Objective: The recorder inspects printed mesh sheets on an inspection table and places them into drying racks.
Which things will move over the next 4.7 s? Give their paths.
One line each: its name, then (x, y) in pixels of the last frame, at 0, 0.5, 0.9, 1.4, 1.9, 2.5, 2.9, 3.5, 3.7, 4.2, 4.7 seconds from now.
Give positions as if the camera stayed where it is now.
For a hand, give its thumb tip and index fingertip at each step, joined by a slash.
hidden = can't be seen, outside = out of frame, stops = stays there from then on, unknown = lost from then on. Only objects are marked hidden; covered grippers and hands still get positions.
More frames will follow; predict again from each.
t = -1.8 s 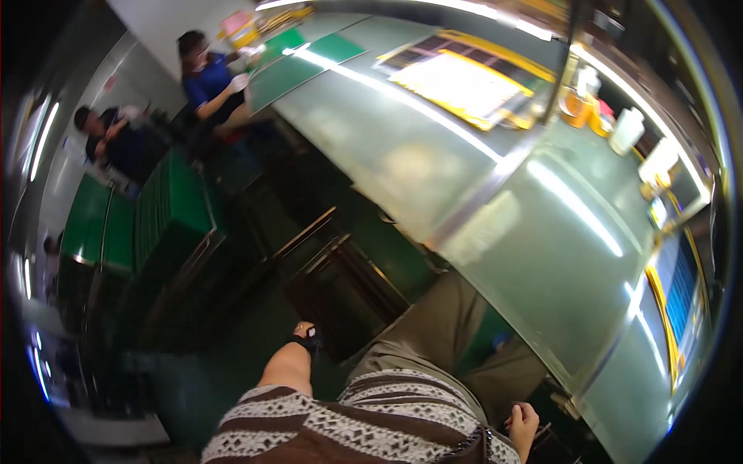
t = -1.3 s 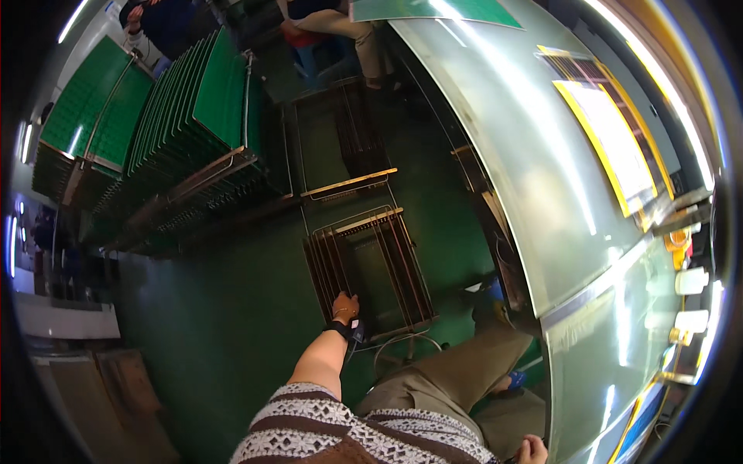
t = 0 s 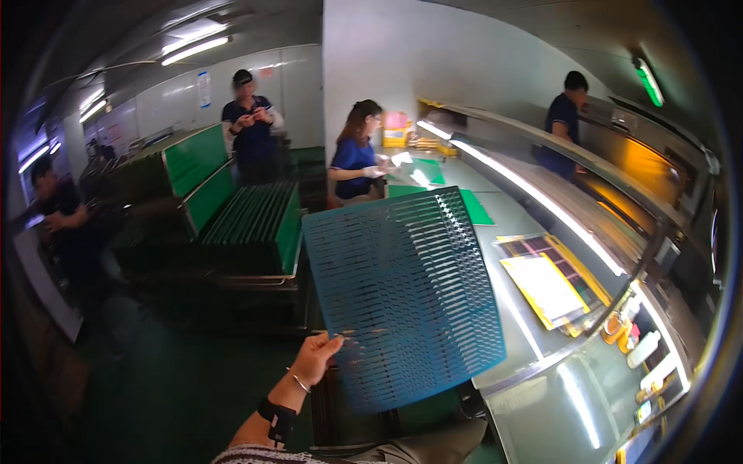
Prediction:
blue slotted panel: (404, 296) (504, 373) (506, 393) (592, 401) (544, 434) (544, 422) (549, 392) (552, 391) (547, 432) (529, 452) (544, 453)
left hand: (340, 339)/(350, 342) (427, 377)/(435, 383) (432, 387)/(437, 392) (512, 376)/(529, 376) (495, 415)/(500, 416) (488, 413)/(494, 414) (497, 371)/(502, 369) (624, 336)/(615, 331) (609, 403)/(602, 396) (582, 442)/(600, 422) outside

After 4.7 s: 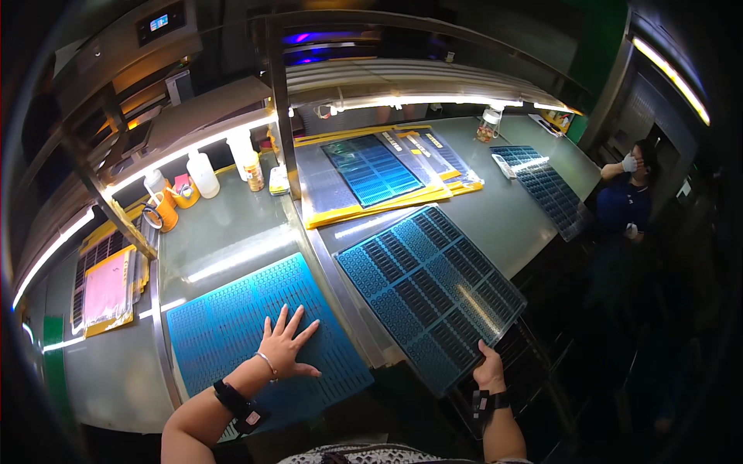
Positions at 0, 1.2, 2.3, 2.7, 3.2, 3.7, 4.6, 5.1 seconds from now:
blue slotted panel: (265, 342) (247, 351) stops
blue slotted panel: (430, 296) (406, 289) stops
black patterned transparent film: (430, 296) (404, 288) (334, 328) (324, 329) (249, 362) (247, 351) (257, 352) (258, 348)
left hand: (318, 377)/(316, 324) (397, 333)/(387, 305) (257, 281)/(293, 288) (248, 352)/(253, 343) (165, 361)/(167, 357) (159, 345)/(161, 340) (185, 326)/(169, 317) (179, 324)/(177, 309)
right hand: (480, 342)/(477, 334) (412, 359)/(417, 338) (453, 365)/(449, 362) (440, 390)/(438, 389) (376, 384)/(375, 385) (378, 377)/(383, 379) (386, 372)/(391, 375) (387, 371)/(392, 373)

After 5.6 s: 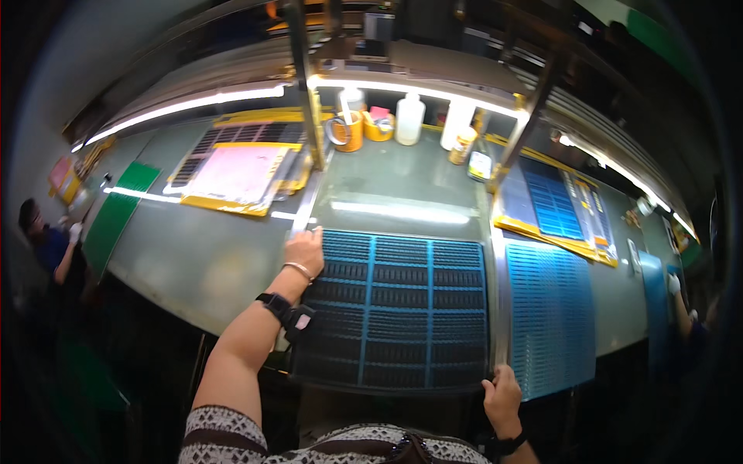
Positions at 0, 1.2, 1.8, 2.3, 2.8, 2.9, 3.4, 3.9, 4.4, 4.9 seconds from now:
blue slotted panel: (397, 307) (397, 307) (397, 307) (397, 307) (378, 328) (379, 326) (386, 319) (404, 273) (395, 287) (388, 299)
black patterned transparent film: (397, 311) (390, 312) (390, 312) (390, 312) (378, 329) (380, 328) (385, 323) hidden hidden hidden
right hand: (487, 380)/(494, 371) (484, 373)/(482, 347) (487, 399)/(486, 375) (488, 381)/(484, 361) (486, 388)/(483, 383) (483, 393)/(479, 385) (488, 380)/(480, 367) (553, 243)/(540, 242) (583, 304)/(594, 299) (574, 374)/(569, 369)

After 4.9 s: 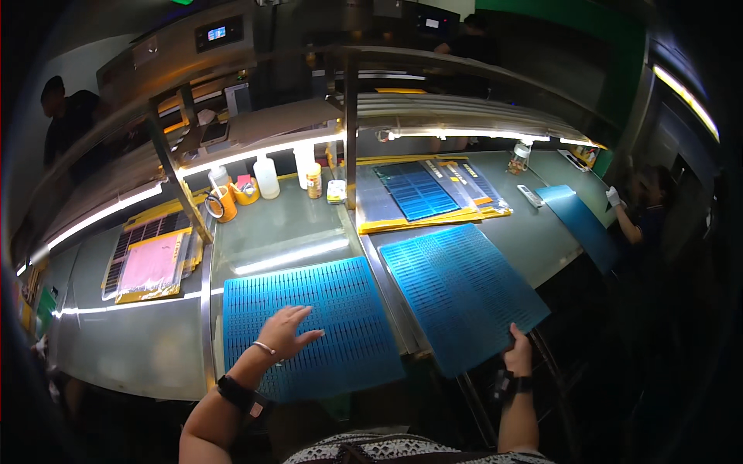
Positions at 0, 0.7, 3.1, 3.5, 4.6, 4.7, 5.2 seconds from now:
blue slotted panel: (462, 293) (441, 306) outside outside outside outside hidden
black patterned transparent film: hidden (442, 305) hidden (362, 306) (355, 315) (354, 318) (340, 341)
left hand: (325, 337)/(313, 311) (384, 311)/(424, 311) outside outside outside outside (246, 424)/(257, 423)
right hand: (519, 326)/(513, 324) (420, 400)/(434, 364) unknown

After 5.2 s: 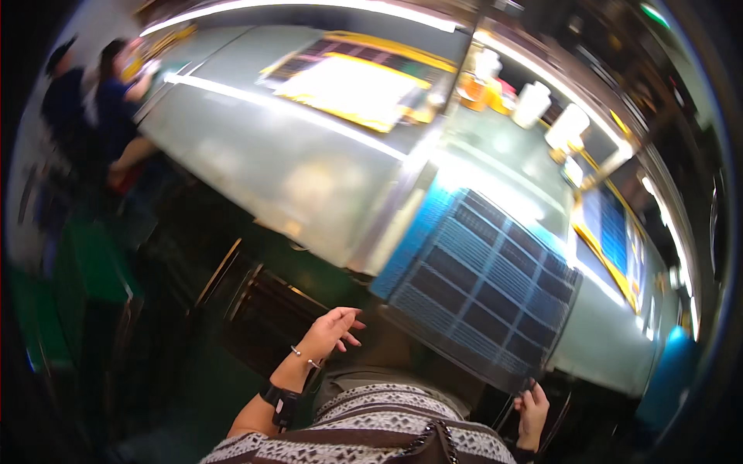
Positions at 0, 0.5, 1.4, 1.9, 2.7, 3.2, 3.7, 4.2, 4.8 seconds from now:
left hand: (351, 313)/(357, 315) (365, 295)/(364, 293) (348, 287)/(347, 290) (347, 284)/(348, 288) (347, 285)/(346, 287) (364, 290)/(360, 292) (360, 288)/(351, 295) (358, 290)/(355, 306) (349, 294)/(344, 309)
right hand: (527, 392)/(529, 379) (531, 376)/(531, 374) (515, 370)/(515, 374) (516, 370)/(516, 374) (515, 370)/(516, 374) (520, 374)/(521, 379) (520, 373)/(521, 378) (524, 374)/(539, 352) (548, 275)/(559, 257)

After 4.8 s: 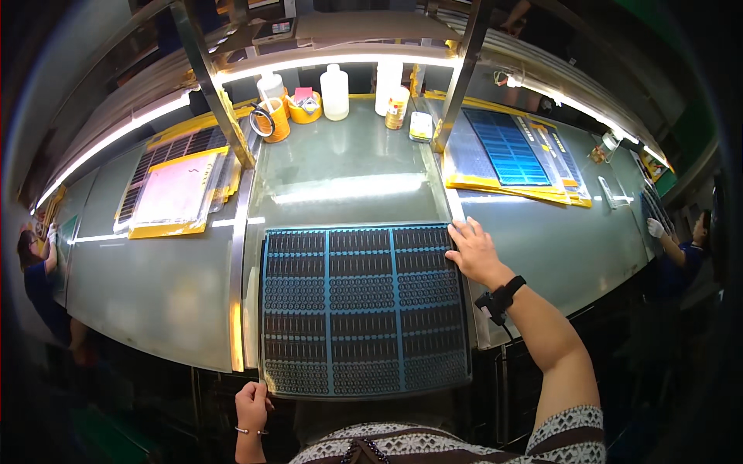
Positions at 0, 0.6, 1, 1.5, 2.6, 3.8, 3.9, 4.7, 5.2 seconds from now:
left hand: (261, 382)/(266, 395) (263, 384)/(264, 398) (266, 386)/(263, 398) (247, 379)/(250, 388) (276, 245)/(265, 248) (273, 249)/(275, 231) (280, 247)/(277, 231) (281, 250)/(273, 229) (289, 252)/(272, 227)
right hand: (449, 253)/(451, 227) (474, 303)/(485, 290) (468, 376)/(466, 384) (466, 369)/(462, 379) (477, 372)/(472, 377) (480, 373)/(475, 380) (479, 374)/(476, 380) (450, 258)/(458, 226) (456, 284)/(466, 251)

